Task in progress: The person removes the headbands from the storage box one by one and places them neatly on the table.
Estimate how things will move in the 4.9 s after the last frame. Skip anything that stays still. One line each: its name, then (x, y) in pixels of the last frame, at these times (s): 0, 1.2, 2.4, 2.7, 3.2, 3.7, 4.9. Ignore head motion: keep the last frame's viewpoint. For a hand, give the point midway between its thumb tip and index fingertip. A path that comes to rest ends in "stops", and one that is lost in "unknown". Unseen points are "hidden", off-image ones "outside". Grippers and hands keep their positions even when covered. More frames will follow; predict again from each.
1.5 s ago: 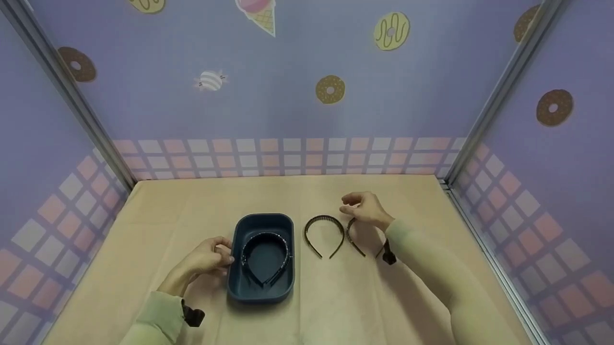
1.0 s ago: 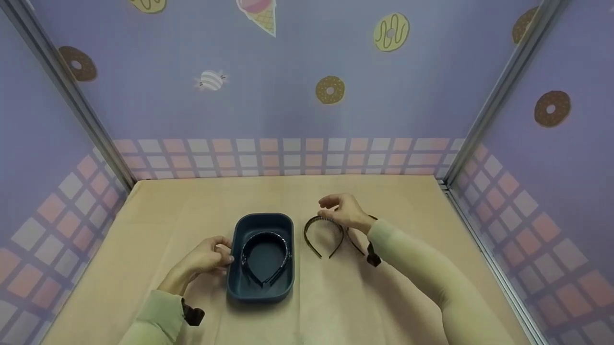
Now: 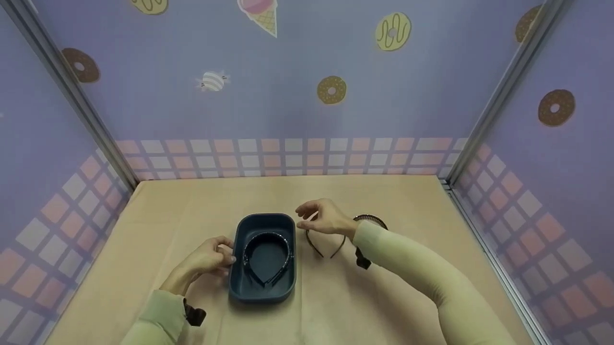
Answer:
right hand: (293, 215) (272, 224) (259, 228) (256, 232) (254, 233) (257, 237) (256, 231)

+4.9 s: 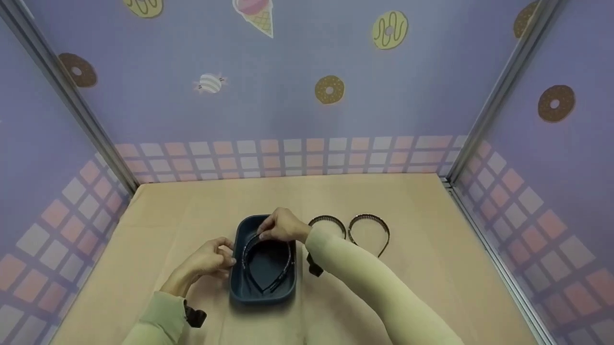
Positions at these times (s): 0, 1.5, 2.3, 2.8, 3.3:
black toothed headband: (267, 257) (286, 235) (303, 229) (310, 230) (319, 233)
right hand: (256, 233) (274, 210) (291, 206) (298, 207) (306, 210)

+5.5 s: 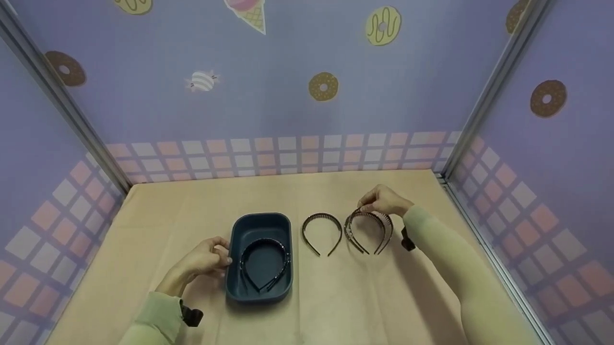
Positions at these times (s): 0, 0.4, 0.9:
black toothed headband: (370, 228) (382, 223) (397, 223)
right hand: (356, 206) (369, 201) (382, 203)

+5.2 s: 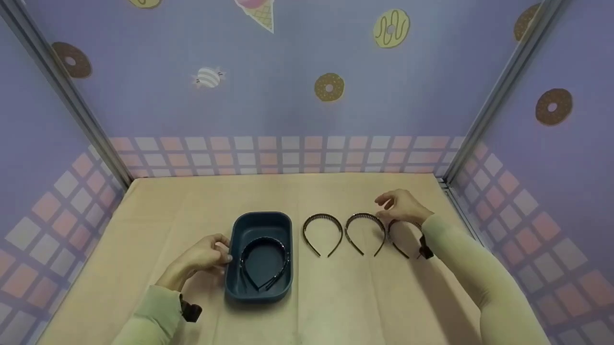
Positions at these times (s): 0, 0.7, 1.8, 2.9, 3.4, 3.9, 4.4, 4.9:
right hand: (372, 204) (348, 205) (301, 221) (266, 226) (256, 230) (253, 233) stops

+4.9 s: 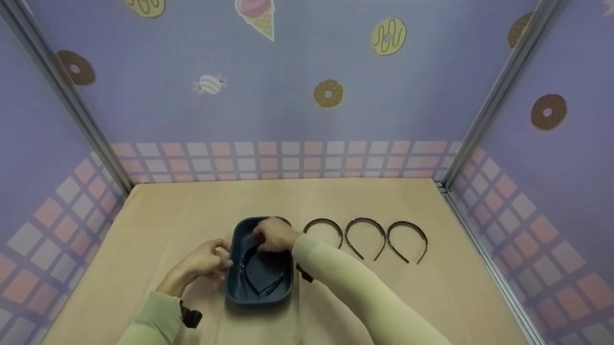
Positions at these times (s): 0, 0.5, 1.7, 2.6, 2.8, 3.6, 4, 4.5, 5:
black toothed headband with sparkly studs: (264, 267) (263, 269) (263, 265) (265, 257) (268, 255) (288, 250) (297, 248) (309, 247) (325, 245)
right hand: (253, 241) (253, 244) (250, 237) (253, 230) (256, 229) (275, 225) (282, 222) (294, 222) (309, 221)

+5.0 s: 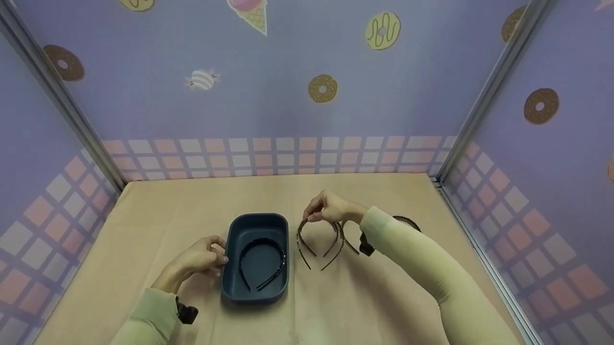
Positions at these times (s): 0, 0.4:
black toothed headband with sparkly studs: (320, 241) (337, 241)
right hand: (304, 217) (319, 217)

